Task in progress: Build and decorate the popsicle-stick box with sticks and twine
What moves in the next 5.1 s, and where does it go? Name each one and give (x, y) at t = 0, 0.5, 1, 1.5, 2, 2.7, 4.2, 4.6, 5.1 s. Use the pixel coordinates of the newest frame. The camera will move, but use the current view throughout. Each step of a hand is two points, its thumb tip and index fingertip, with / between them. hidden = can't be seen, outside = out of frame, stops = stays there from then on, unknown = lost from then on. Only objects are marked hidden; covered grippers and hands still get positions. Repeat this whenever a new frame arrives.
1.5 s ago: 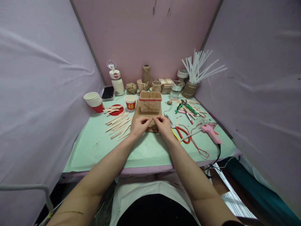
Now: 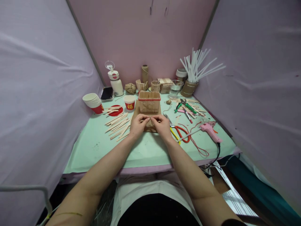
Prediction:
right hand: (152, 118)/(151, 118) (151, 119)/(150, 121) (151, 117)/(152, 118) (154, 115)/(155, 117) (152, 116)/(153, 119) (156, 114)/(158, 119) (151, 119)/(152, 121) (152, 120)/(152, 121) (154, 116)/(155, 119)

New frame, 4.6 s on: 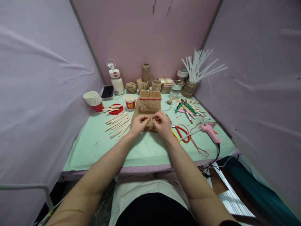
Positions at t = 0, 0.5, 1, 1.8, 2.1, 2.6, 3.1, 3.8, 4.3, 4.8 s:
right hand: (153, 119)/(153, 120) (155, 115)/(156, 118) (154, 119)/(154, 118) (158, 115)/(158, 117) (160, 115)/(160, 116) (150, 119)/(152, 118) (154, 115)/(154, 117) (154, 116)/(155, 115) (153, 117)/(155, 114) (153, 117)/(153, 118)

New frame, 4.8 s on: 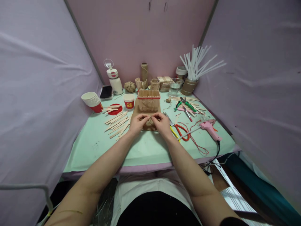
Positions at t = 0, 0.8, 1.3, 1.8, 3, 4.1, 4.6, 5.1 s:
left hand: (150, 117)/(149, 118) (150, 116)/(148, 118) (151, 117)/(150, 119) (153, 122)/(153, 125) (152, 118)/(152, 120) (150, 119)/(152, 118) (151, 120)/(153, 120) (153, 121)/(153, 122)

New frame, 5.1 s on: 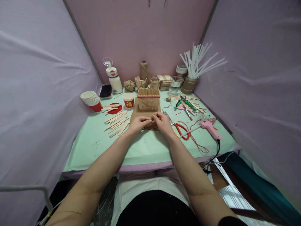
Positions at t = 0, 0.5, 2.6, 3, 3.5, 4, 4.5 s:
left hand: (153, 120)/(153, 121) (153, 120)/(152, 121) (151, 117)/(150, 117) stops

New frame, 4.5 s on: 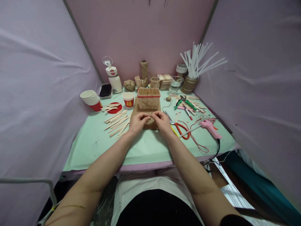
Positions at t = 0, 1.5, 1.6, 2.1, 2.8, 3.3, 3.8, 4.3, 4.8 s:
left hand: (150, 117)/(150, 117) (151, 117)/(151, 117) (151, 118)/(151, 118) (154, 121)/(153, 122) (151, 116)/(150, 118) (154, 119)/(152, 121) (155, 120)/(154, 121) (151, 115)/(149, 116) (151, 117)/(150, 117)

